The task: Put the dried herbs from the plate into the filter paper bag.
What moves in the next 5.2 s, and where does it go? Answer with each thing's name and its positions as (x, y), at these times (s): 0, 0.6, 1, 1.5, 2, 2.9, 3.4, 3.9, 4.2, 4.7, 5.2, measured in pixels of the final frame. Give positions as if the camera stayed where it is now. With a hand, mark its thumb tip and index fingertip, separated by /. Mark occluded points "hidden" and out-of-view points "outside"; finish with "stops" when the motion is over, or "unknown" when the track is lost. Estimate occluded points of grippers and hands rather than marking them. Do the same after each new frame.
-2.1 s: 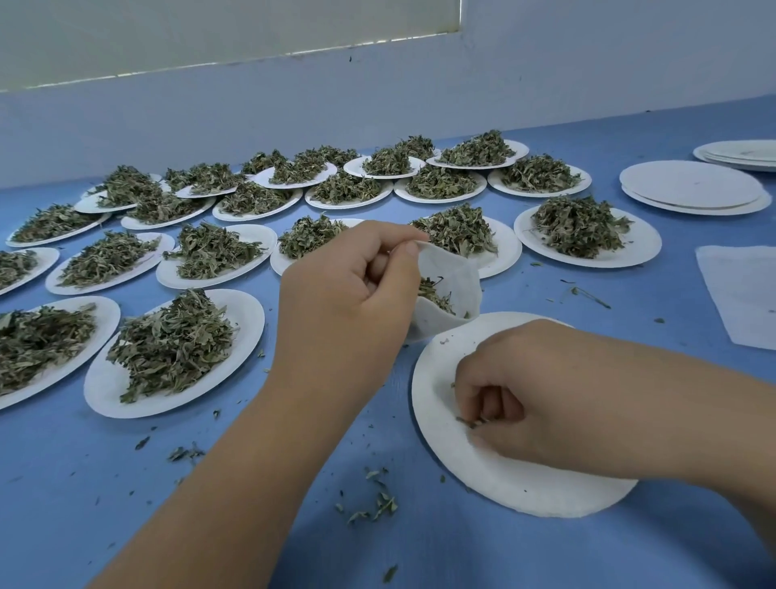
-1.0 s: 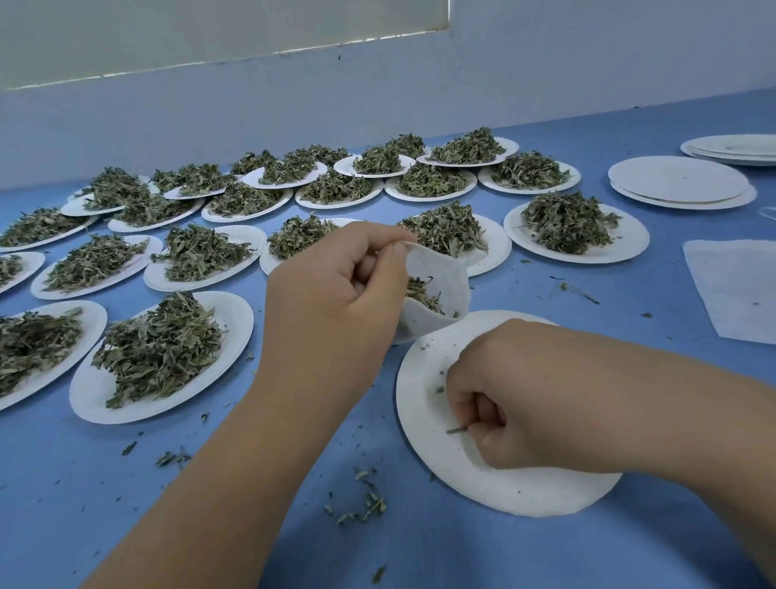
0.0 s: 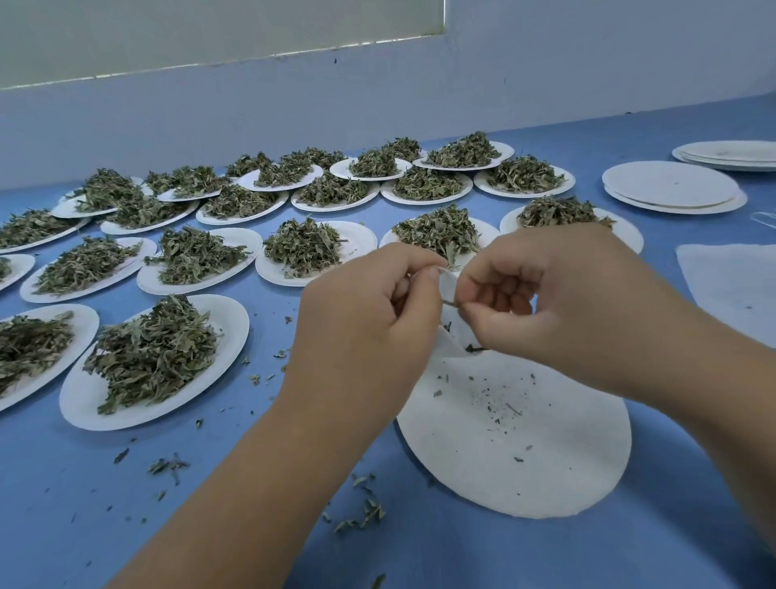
white drawstring filter bag: (449, 322) (430, 300) (428, 303) (439, 314) (487, 334) (496, 338) (480, 331) (485, 329) (499, 336) (490, 341) (487, 335)
left hand: (431, 270)/(455, 272) (404, 250)/(434, 256) (400, 249)/(430, 253) (431, 264)/(464, 273) (469, 293)/(505, 288) (483, 286)/(526, 283) (474, 279)/(511, 278) (466, 276)/(504, 275) (487, 296)/(523, 296) (482, 285)/(519, 290) (475, 286)/(512, 289)
right hand: (468, 320)/(458, 326) (454, 283)/(464, 263) (459, 349)/(454, 324) (434, 327)/(445, 321) (452, 305)/(456, 310) (462, 300)/(431, 292) (448, 323)/(409, 297) (441, 285)/(408, 293) (461, 316)/(465, 314) (438, 290)/(417, 315) (433, 310)/(418, 333)

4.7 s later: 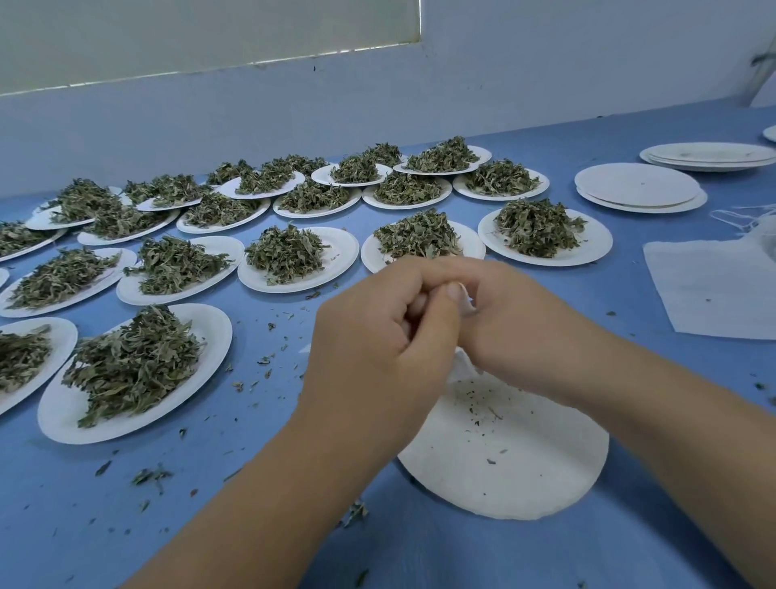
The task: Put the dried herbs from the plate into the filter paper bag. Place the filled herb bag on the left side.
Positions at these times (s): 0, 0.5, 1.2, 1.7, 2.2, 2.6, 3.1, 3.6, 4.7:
white drawstring filter bag: (463, 340) (475, 332) (476, 291) (505, 213) hidden hidden hidden outside hidden
left hand: (453, 287)/(487, 291) (447, 288)/(481, 290) (400, 259)/(427, 254) (414, 320)/(405, 247) (314, 330)/(293, 244) outside outside outside outside
right hand: (413, 292)/(394, 318) (409, 312)/(394, 335) (417, 281)/(402, 289) (439, 214)/(399, 238) (308, 203)/(246, 229) outside outside outside outside

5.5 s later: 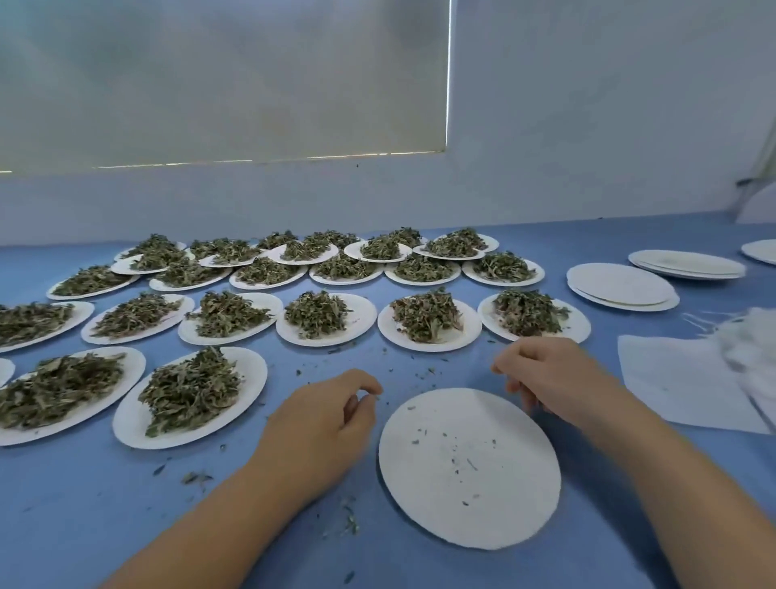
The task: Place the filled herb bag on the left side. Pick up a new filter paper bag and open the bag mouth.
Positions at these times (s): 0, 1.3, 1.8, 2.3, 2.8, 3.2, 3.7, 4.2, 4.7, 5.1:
white paper plate with crumbs: (469, 466) (618, 257) (616, 282) stops
white drawstring filter bag: (685, 381) (685, 381) (685, 381) (691, 381) (610, 353) (528, 334) (225, 339) (67, 325) (46, 333) (107, 314)
paper plate of dried herbs: (190, 396) (190, 396) (190, 396) (190, 396) (190, 396) (190, 396) (190, 396) (190, 396) (189, 395) (294, 389)
left hand: (368, 392)/(383, 396) (459, 348)/(466, 334) (463, 342)/(471, 320) (467, 356)/(478, 340) (456, 344)/(466, 328) (390, 287)/(463, 297) (261, 344)/(260, 363) (59, 312)/(42, 336) (49, 327)/(26, 342) (85, 286)/(102, 314)
right hand: (497, 360)/(497, 379) (675, 265)/(677, 271) (649, 289)/(650, 289) (623, 356)/(665, 372) (611, 371)/(622, 379) (559, 321)/(547, 327) (335, 316)/(329, 320) (282, 370)/(282, 381) (269, 372)/(270, 382) (363, 369)/(370, 369)

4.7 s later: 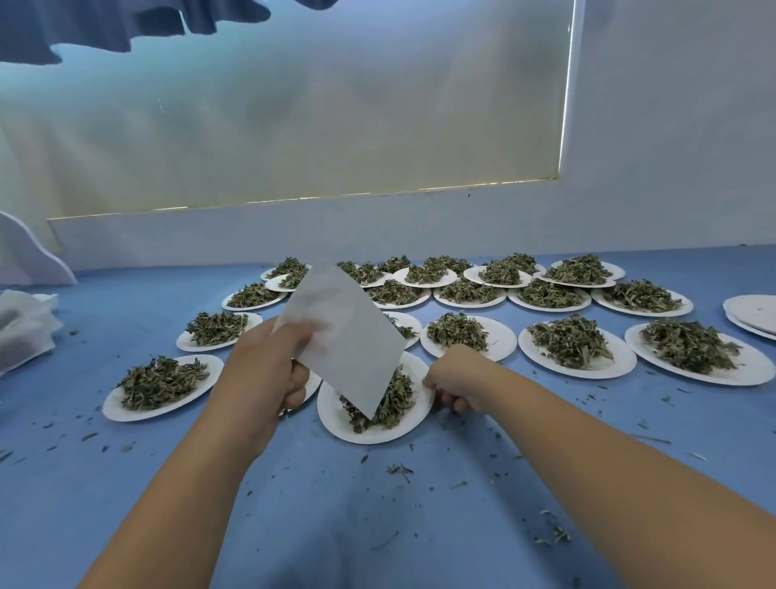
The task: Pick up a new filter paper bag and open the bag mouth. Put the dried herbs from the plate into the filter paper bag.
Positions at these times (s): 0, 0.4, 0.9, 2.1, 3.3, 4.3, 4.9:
white drawstring filter bag: (343, 336) (374, 323) (484, 348) (532, 374) (537, 391) (532, 363) (524, 368)
paper plate of dried herbs: (376, 397) (470, 400) (594, 471) (604, 477) stops
left hand: (311, 332)/(302, 342) (340, 301)/(345, 324) (468, 302)/(452, 347) (531, 361)/(513, 374) (535, 366)/(527, 383) (542, 369)/(550, 367) (515, 359)/(522, 364)
right hand: (432, 384)/(436, 393) (527, 388)/(536, 389) (645, 430)/(644, 429) (561, 362)/(560, 362) (564, 392)/(549, 354) (564, 375)/(560, 365) (588, 442)/(558, 404)

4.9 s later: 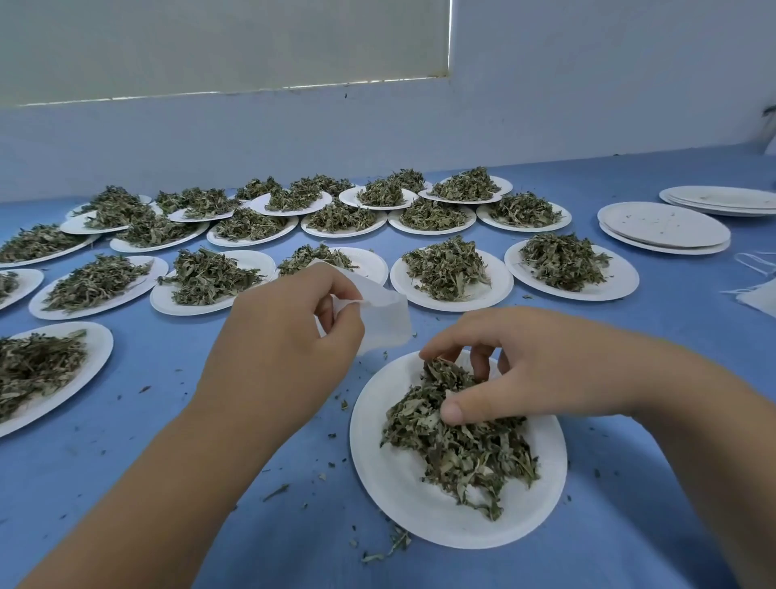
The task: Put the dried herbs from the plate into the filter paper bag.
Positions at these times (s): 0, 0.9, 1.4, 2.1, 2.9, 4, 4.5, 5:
white drawstring filter bag: (373, 313) (392, 342) (393, 335) (399, 342) (399, 330) (372, 318) (380, 330) (385, 335)
clump of dried herbs: (444, 379) (455, 374) (432, 347) (412, 347) (402, 333) (360, 331) (366, 340) hidden
clump of dried herbs: hidden hidden hidden hidden hidden (434, 415) (432, 424) (434, 392)
left hand: (351, 306)/(360, 312) (365, 326)/(371, 338) (386, 333)/(387, 341) (390, 331)/(397, 346) (371, 310)/(378, 327) (342, 299)/(356, 311) (346, 308)/(357, 325) (356, 315)/(365, 334)
right hand: (436, 412)/(410, 359) (440, 388)/(434, 376) (417, 366)/(409, 353) (395, 363)/(398, 334) (419, 352)/(427, 323) (425, 472)/(387, 387) (418, 451)/(383, 411) (424, 400)/(409, 386)

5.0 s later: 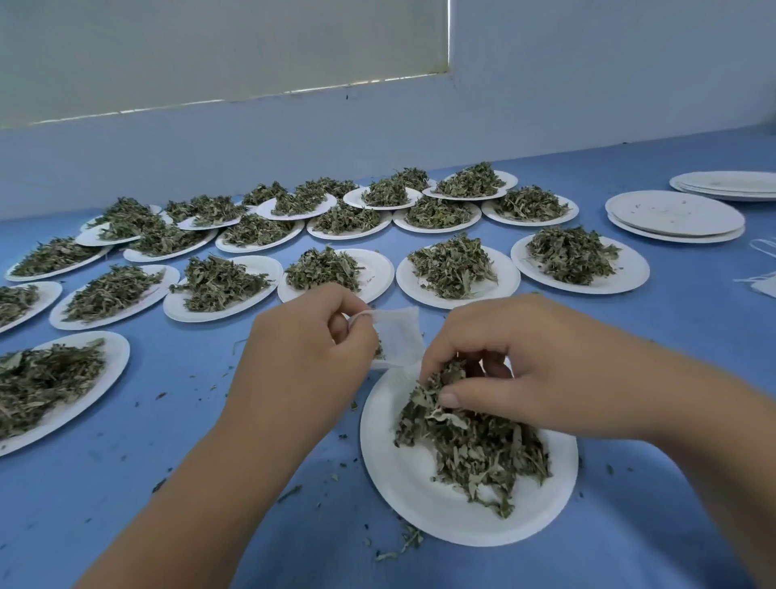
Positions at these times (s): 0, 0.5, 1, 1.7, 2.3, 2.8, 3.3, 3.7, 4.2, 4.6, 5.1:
white drawstring filter bag: (392, 336) (386, 336) (388, 342) (393, 345) (398, 348) (389, 339) (394, 338) (406, 343) (403, 346) (401, 343) (392, 336)
clump of dried herbs: (441, 391) (429, 325) (412, 339) (410, 359) (417, 350) (410, 331) (407, 337) (420, 339) (416, 346) (408, 341) hidden
left hand: (362, 318)/(371, 336) (365, 319)/(372, 340) (380, 327)/(384, 343) (381, 329)/(393, 340) (378, 320)/(387, 331) (366, 307)/(379, 315) (379, 316)/(388, 331) (399, 330)/(413, 344) (396, 327)/(406, 343) (395, 323)/(406, 338) (382, 317)/(398, 328)
right hand: (431, 399)/(416, 386) (417, 318)/(403, 304) (395, 357)/(390, 340) (406, 351)/(389, 351) (413, 322)/(430, 305) (400, 397)/(396, 307) (404, 354)/(408, 336) (409, 356)/(408, 340) (411, 352)/(400, 345) (409, 354)/(408, 338) (384, 376)/(379, 361)

